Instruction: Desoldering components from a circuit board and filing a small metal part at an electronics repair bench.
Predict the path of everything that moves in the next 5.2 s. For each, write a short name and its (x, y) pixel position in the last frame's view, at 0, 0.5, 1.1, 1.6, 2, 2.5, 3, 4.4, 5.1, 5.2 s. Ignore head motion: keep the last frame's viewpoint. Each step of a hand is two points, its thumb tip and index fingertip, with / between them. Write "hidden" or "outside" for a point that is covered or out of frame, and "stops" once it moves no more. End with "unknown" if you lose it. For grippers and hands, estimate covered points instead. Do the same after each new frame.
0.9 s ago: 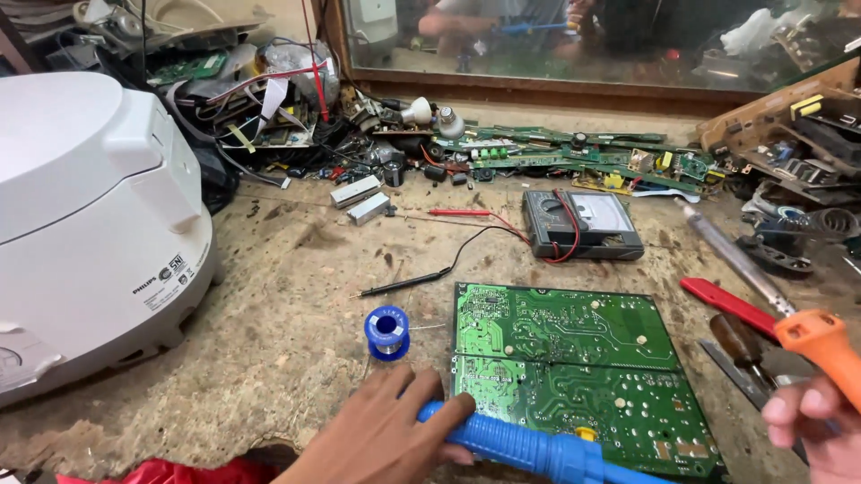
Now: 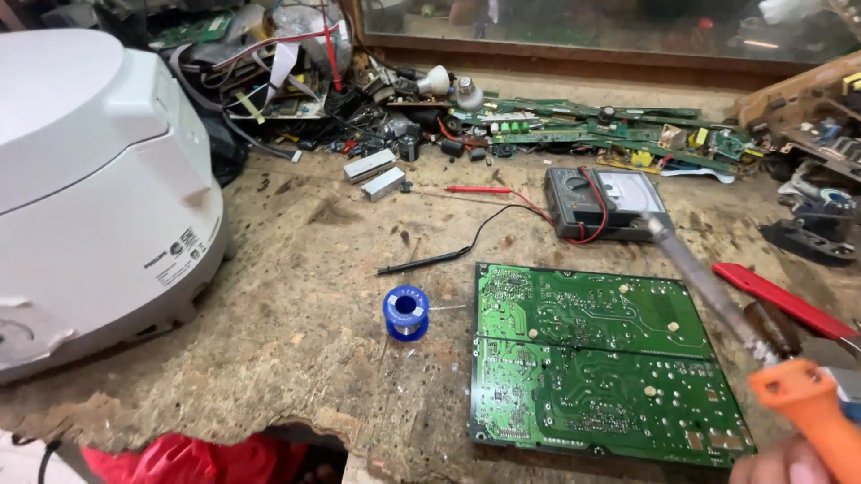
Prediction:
blue desoldering pump: (386, 358) (420, 228) (404, 181) (396, 206) (404, 216) (403, 233) (391, 219) (390, 216) (386, 199) (386, 197)
orange-handled soldering iron: (790, 387) outside (622, 372) (603, 362) (570, 378) (567, 379) (547, 388) (543, 392) stops
left hand: (522, 478)/(501, 446) (487, 262)/(474, 242) (378, 183)/(430, 195) (363, 216)/(429, 222) (411, 214)/(418, 212) (409, 236)/(422, 230) (393, 223)/(421, 228) (397, 218)/(425, 227) (396, 209)/(417, 199) (395, 209)/(416, 199)
right hand: (769, 371)/(783, 384) outside (666, 410)/(653, 390) (641, 398)/(638, 384) (606, 409)/(596, 397) (601, 407)/(592, 399) (563, 423)/(562, 413) (560, 428)/(565, 431) (559, 431)/(563, 435) (561, 439)/(560, 436)

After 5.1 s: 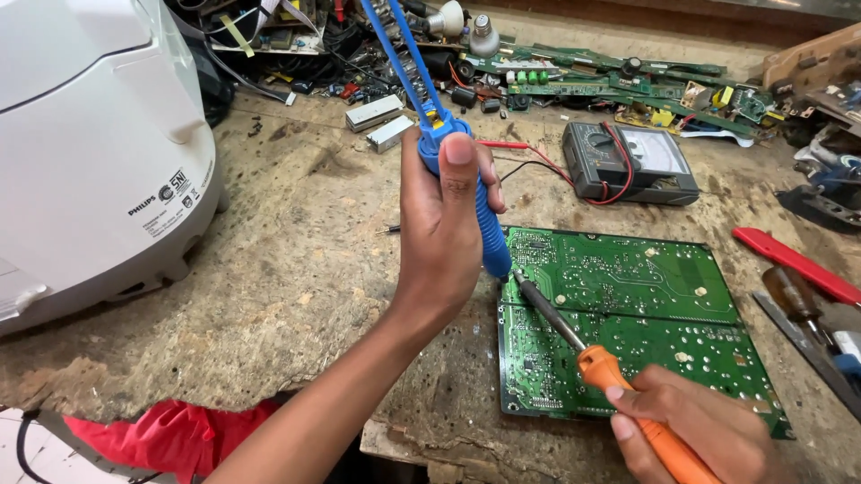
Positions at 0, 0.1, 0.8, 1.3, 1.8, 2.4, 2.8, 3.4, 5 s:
blue desoldering pump: (441, 140) (441, 139) (438, 146) (455, 143) (419, 141) (431, 144) (441, 144) (433, 105) hidden
orange-handled soldering iron: (597, 366) (595, 366) (602, 362) (595, 364) (596, 362) (595, 363) (595, 364) (673, 331) (759, 388)
left hand: (462, 152)/(471, 144) (459, 152)/(469, 144) (457, 152)/(470, 153) (479, 153)/(487, 159) (430, 148)/(458, 153) (438, 153)/(467, 155) (447, 156)/(479, 160) (486, 111)/(467, 109) unknown
right hand: (618, 405)/(619, 408) (618, 413)/(616, 410) (626, 397)/(622, 401) (617, 411)/(614, 405) (616, 403)/(618, 407) (619, 409)/(617, 411) (616, 410)/(619, 417) (717, 374)/(704, 362) outside/(818, 483)

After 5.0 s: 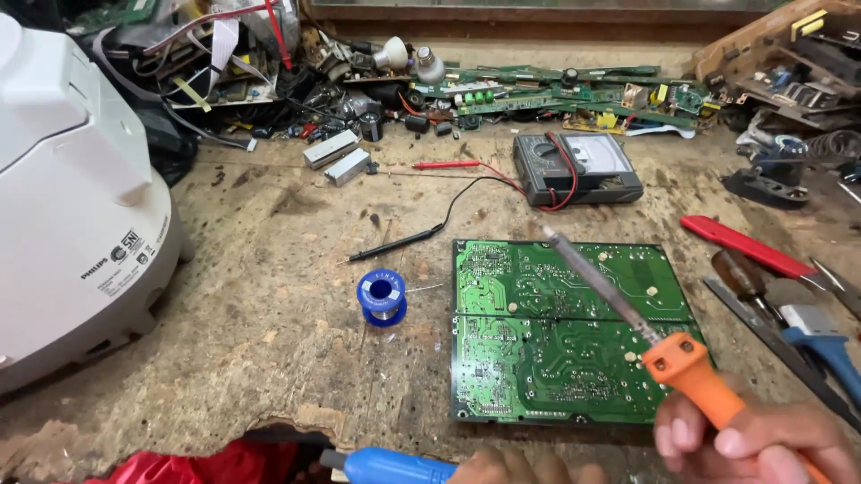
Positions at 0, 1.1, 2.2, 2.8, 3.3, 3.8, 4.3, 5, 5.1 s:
blue desoldering pump: hidden (416, 255) (367, 222) (373, 220) (381, 223) (356, 208) (341, 196) stops
orange-handled soldering iron: (675, 360) (806, 288) (596, 360) (595, 361) (584, 367) (576, 378) (564, 389) (576, 398) (586, 395)
right hand: (754, 447)/(728, 443) (856, 344)/(835, 308) (649, 396)/(642, 386) (646, 398)/(637, 388) (629, 409)/(611, 393) (611, 420)/(603, 402) (589, 435)/(594, 433) (595, 441)/(610, 441) (609, 445)/(623, 440)

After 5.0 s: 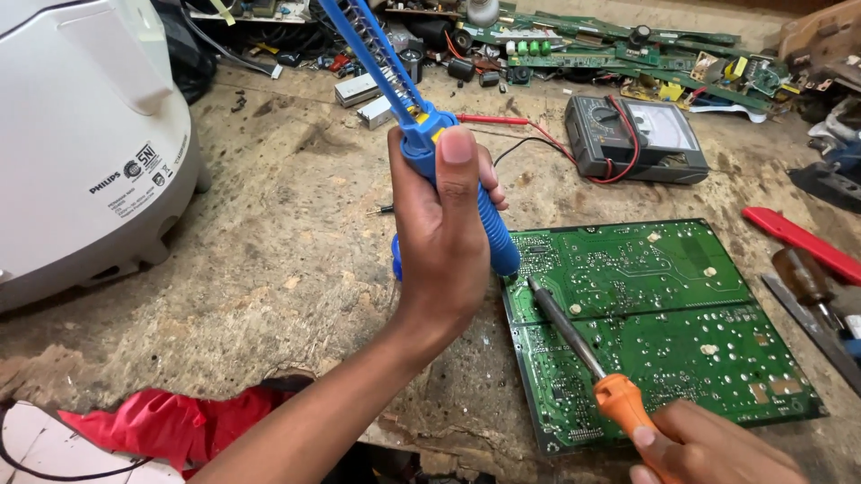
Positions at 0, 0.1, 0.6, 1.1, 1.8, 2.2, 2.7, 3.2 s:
blue desoldering pump: (426, 137) (420, 137) (407, 143) (411, 143) (407, 146) (415, 146) (415, 145) (434, 140)
orange-handled soldering iron: (618, 395) (624, 393) (646, 388) (661, 368) (659, 368) (657, 374) (644, 385) (644, 387)
left hand: (458, 142)/(467, 154) (446, 142)/(461, 154) (433, 149)/(449, 153) (437, 152)/(454, 156) (432, 152)/(450, 157) (442, 152)/(457, 156) (443, 151)/(456, 156) (459, 146)/(472, 149)
right hand: (637, 444)/(651, 445) (646, 448)/(661, 443) (687, 450)/(659, 442) (736, 422)/(705, 380) (727, 412)/(711, 386) (722, 423)/(706, 398) (684, 431)/(685, 427) (681, 434)/(682, 429)

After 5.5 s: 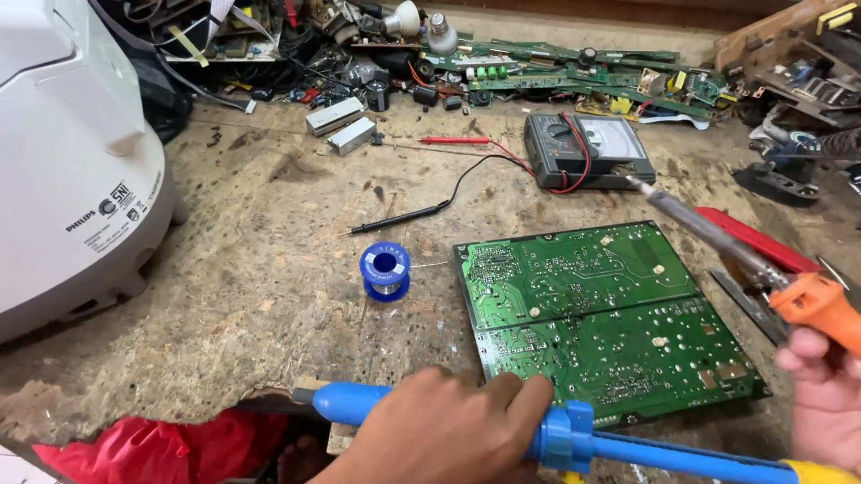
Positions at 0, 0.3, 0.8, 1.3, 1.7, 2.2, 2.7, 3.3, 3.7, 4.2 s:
blue desoldering pump: (558, 436) (573, 452) (413, 468) (480, 301) (372, 188) (356, 202) (366, 195) (352, 188) (336, 164) (414, 101)
orange-handled soldering iron: (807, 301) (758, 323) (690, 367) (653, 366) (618, 364) (610, 368) (599, 376) (593, 382) stops
left hand: (548, 446)/(512, 410) (554, 438)/(517, 433) (581, 480)/outside (503, 339)/(474, 303) (386, 189)/(408, 236) (361, 191)/(398, 236) (379, 196)/(404, 232) (365, 191)/(392, 222) (346, 161)/(389, 197) (435, 101)/(462, 138)
right hand: (855, 351)/(832, 336) outside/(844, 347) (751, 439)/(732, 457) unknown

